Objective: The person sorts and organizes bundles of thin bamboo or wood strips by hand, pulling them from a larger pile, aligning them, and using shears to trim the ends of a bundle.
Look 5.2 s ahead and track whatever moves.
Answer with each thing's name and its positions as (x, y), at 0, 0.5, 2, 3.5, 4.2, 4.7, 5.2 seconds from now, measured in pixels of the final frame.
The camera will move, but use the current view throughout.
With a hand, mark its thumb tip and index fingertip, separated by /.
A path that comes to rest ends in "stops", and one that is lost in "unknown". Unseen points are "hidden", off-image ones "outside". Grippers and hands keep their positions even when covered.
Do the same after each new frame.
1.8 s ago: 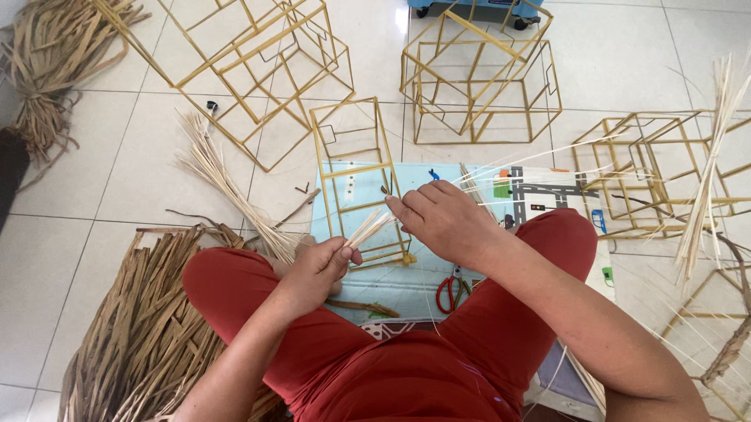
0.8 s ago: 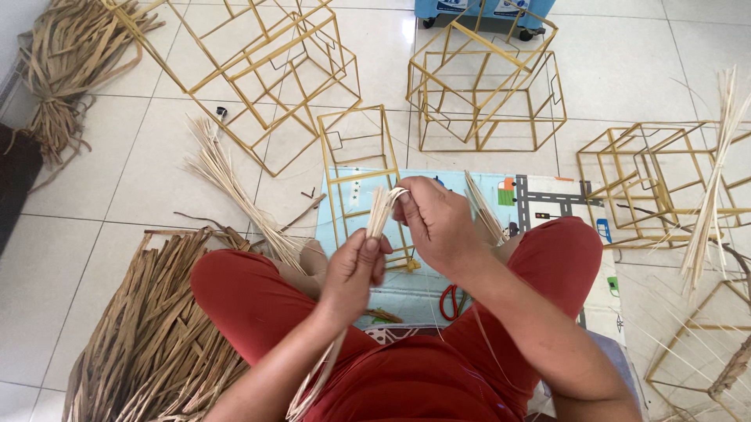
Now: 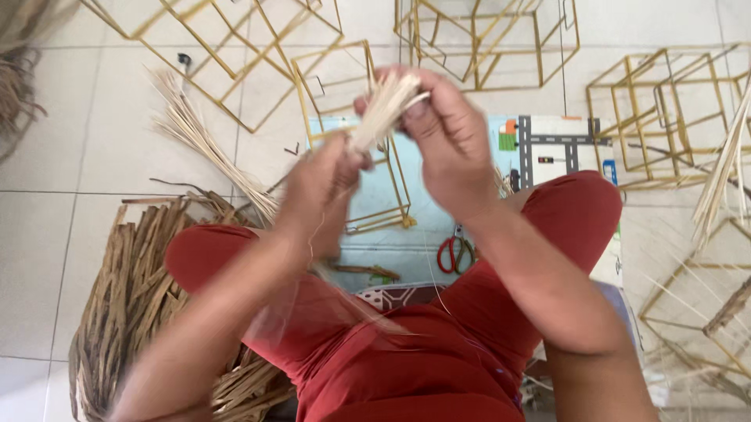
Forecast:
bundle of pale bamboo strips: (358, 147) (300, 211) (298, 213) (282, 261) (282, 264) (290, 263) (289, 270)
shears with red and olive handles: (456, 243) (456, 243) (424, 274) (423, 277) (427, 295) (411, 290) (409, 288)
left hand: (356, 147)/(364, 161) (363, 209)/(369, 197) (337, 187)/(355, 195) (337, 240)/(339, 238) (333, 242)/(341, 223) (334, 223)/(338, 242) (344, 220)/(343, 235)
right hand: (411, 97)/(381, 83) (449, 226)/(459, 229) (457, 303)/(399, 280) (470, 306)/(408, 311) (474, 330)/(410, 324) (454, 325)/(387, 317) (454, 321)/(384, 314)

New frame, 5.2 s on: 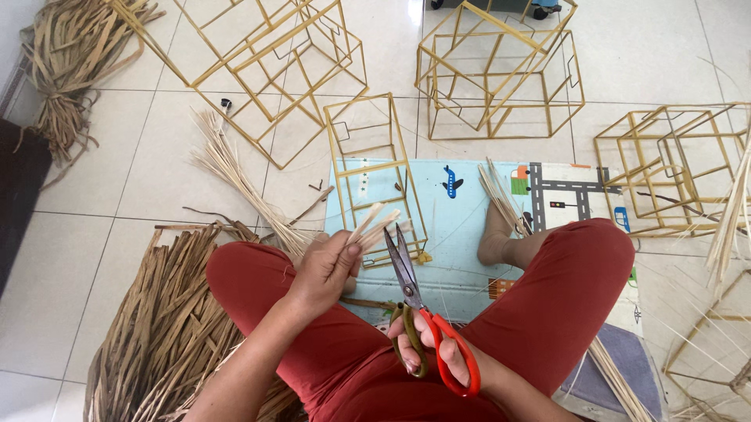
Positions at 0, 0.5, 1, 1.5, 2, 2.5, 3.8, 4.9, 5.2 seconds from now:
bundle of pale bamboo strips: (303, 287) (309, 291) (316, 294) (313, 295) (315, 298) (337, 299) (342, 302) (261, 288) (291, 251)
shears with red and olive handles: (418, 307) (421, 297) (427, 292) (460, 286) (481, 263) (468, 239) (467, 238) (454, 236) (419, 266)
left hand: (357, 241)/(355, 257) (359, 246)/(363, 256) (364, 256)/(368, 267) (364, 253)/(367, 262) (368, 254)/(379, 259) (380, 261)/(386, 276) (380, 264)/(380, 278) (383, 281)/(375, 275) (396, 295)/(393, 288)
right hand: (461, 337)/(393, 336) (471, 324)/(392, 331) (479, 322)/(397, 328) (492, 327)/(428, 319) (446, 289)/(436, 277) (419, 260)/(427, 237) (411, 258)/(425, 237) (428, 256)/(436, 240) (407, 296)/(406, 285)

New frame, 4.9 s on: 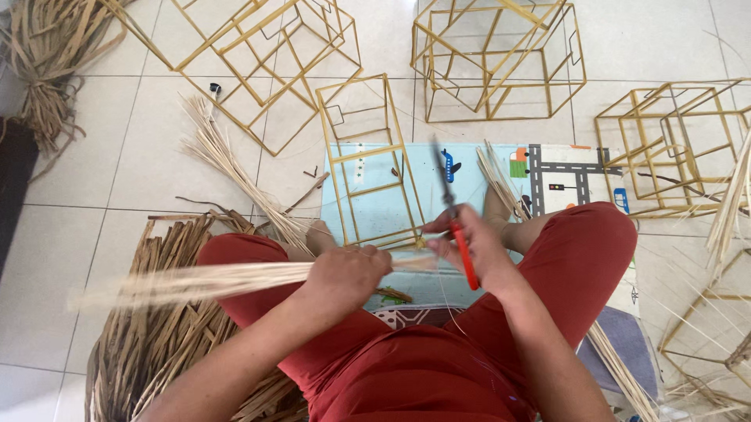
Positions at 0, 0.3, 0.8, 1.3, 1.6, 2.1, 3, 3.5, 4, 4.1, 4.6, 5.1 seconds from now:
bundle of pale bamboo strips: (258, 277) (288, 238) (333, 193) (274, 155) (306, 211) (304, 265) (307, 276) (296, 274) (303, 266) (306, 268) (307, 274) (306, 278)
shears with red and olive handles: (455, 220) (420, 252) (432, 259) (437, 280) (473, 267) (421, 292) (435, 281) (439, 297) (439, 287) (434, 288) (407, 298) (419, 289)
left hand: (383, 268)/(375, 262) (396, 281)/(393, 274) (345, 229)/(334, 212) (301, 174)/(317, 185) (305, 225)/(298, 221) (311, 274)/(312, 268) (302, 282)/(311, 267) (284, 275)/(291, 265) (306, 273)/(316, 281) (309, 274)/(320, 285) (316, 280)/(323, 292) (313, 285)/(319, 298)
right hand: (429, 242)/(437, 225) (408, 282)/(407, 271) (410, 282)/(420, 276) (406, 293)/(412, 278) (459, 294)/(441, 268) (446, 325)/(390, 298) (472, 309)/(396, 291) (475, 324)/(427, 332) (471, 314)/(415, 309) (464, 318)/(407, 308) (436, 321)/(382, 320) (454, 313)/(390, 312)

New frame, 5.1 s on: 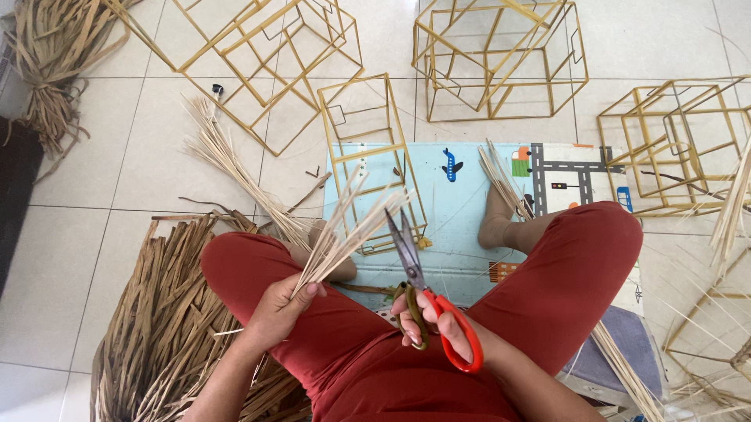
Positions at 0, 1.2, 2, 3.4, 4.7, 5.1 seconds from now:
bundle of pale bamboo strips: (309, 278) (306, 276) (312, 280) (371, 302) (359, 296) (357, 295)
shears with red and olive handles: (421, 288) (420, 300) (457, 263) (458, 216) (466, 220) (484, 216)
left hand: (316, 285)/(322, 298) (314, 283)/(320, 294) (318, 285)/(327, 300) (364, 300)/(382, 310) (361, 294)/(374, 303) (364, 297)/(371, 303)
right hand: (457, 312)/(392, 311) (456, 324)/(392, 317) (473, 291)/(433, 296) (405, 247)/(413, 238) (415, 244)/(424, 231) (427, 236)/(442, 223)

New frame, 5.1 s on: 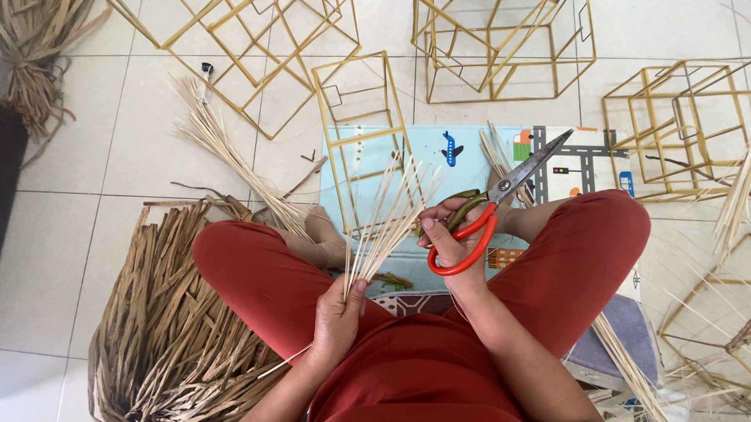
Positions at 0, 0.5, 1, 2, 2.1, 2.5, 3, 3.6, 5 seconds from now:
bundle of pale bamboo strips: (356, 279) (359, 278) (355, 260) (380, 211) (378, 212) (426, 175) (423, 180) (379, 175) (293, 213)
shears with red and olive handles: (489, 199) (492, 199) (499, 174) (448, 240) (449, 234) (474, 198) (517, 187) (434, 203) (501, 185)
single thin bamboo strip: hidden hidden (452, 291) (448, 332) (453, 327) (546, 305) hidden hidden hidden
left hand: (363, 281)/(371, 287) (365, 282)/(366, 287) (358, 267)/(364, 273) (386, 219)/(394, 229) (384, 217)/(392, 230) (423, 193)/(429, 199) (433, 177)/(441, 192) (375, 136)/(391, 145) (300, 226)/(300, 234)
right hand: (429, 220)/(444, 206) (429, 222)/(445, 206) (445, 203)/(462, 190) (434, 264)/(446, 259) (436, 263)/(446, 256) (462, 242)/(459, 227) (478, 205)/(485, 200) (407, 249)/(415, 225) (494, 212)/(482, 210)

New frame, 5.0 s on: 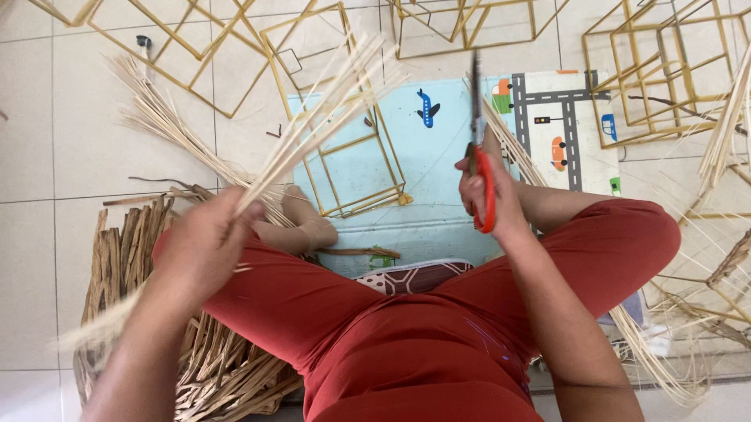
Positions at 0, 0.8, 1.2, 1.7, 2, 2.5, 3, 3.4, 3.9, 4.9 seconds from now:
bundle of pale bamboo strips: (246, 202) (311, 194) (315, 192) (320, 206) (323, 205) (327, 209) (326, 204) (328, 208) (331, 201) (385, 148)
shears with red and olive handles: (478, 147) (438, 201) (437, 176) (432, 166) (432, 166) (432, 166) (432, 166) (432, 166) (432, 166) hidden
pair of thin bamboo strips: hidden hidden hidden hidden hidden hidden (434, 155) (434, 155) (435, 164) (437, 186)
left hand: (257, 215)/(259, 224) (323, 191)/(322, 185) (327, 192)/(323, 187) (334, 204)/(327, 201) (334, 205)/(330, 199) (337, 210)/(334, 205) (339, 205)/(333, 199) (341, 208)/(335, 201) (339, 202)/(336, 197) (394, 137)/(404, 151)
right hand: (472, 173)/(459, 170) (446, 231)/(457, 216) (428, 209)/(428, 206) (410, 219)/(403, 204) (420, 243)/(413, 232) (428, 253)/(425, 251) (425, 251)/(423, 249) (431, 236)/(420, 234) (430, 236)/(421, 233) (423, 142)/(419, 138)

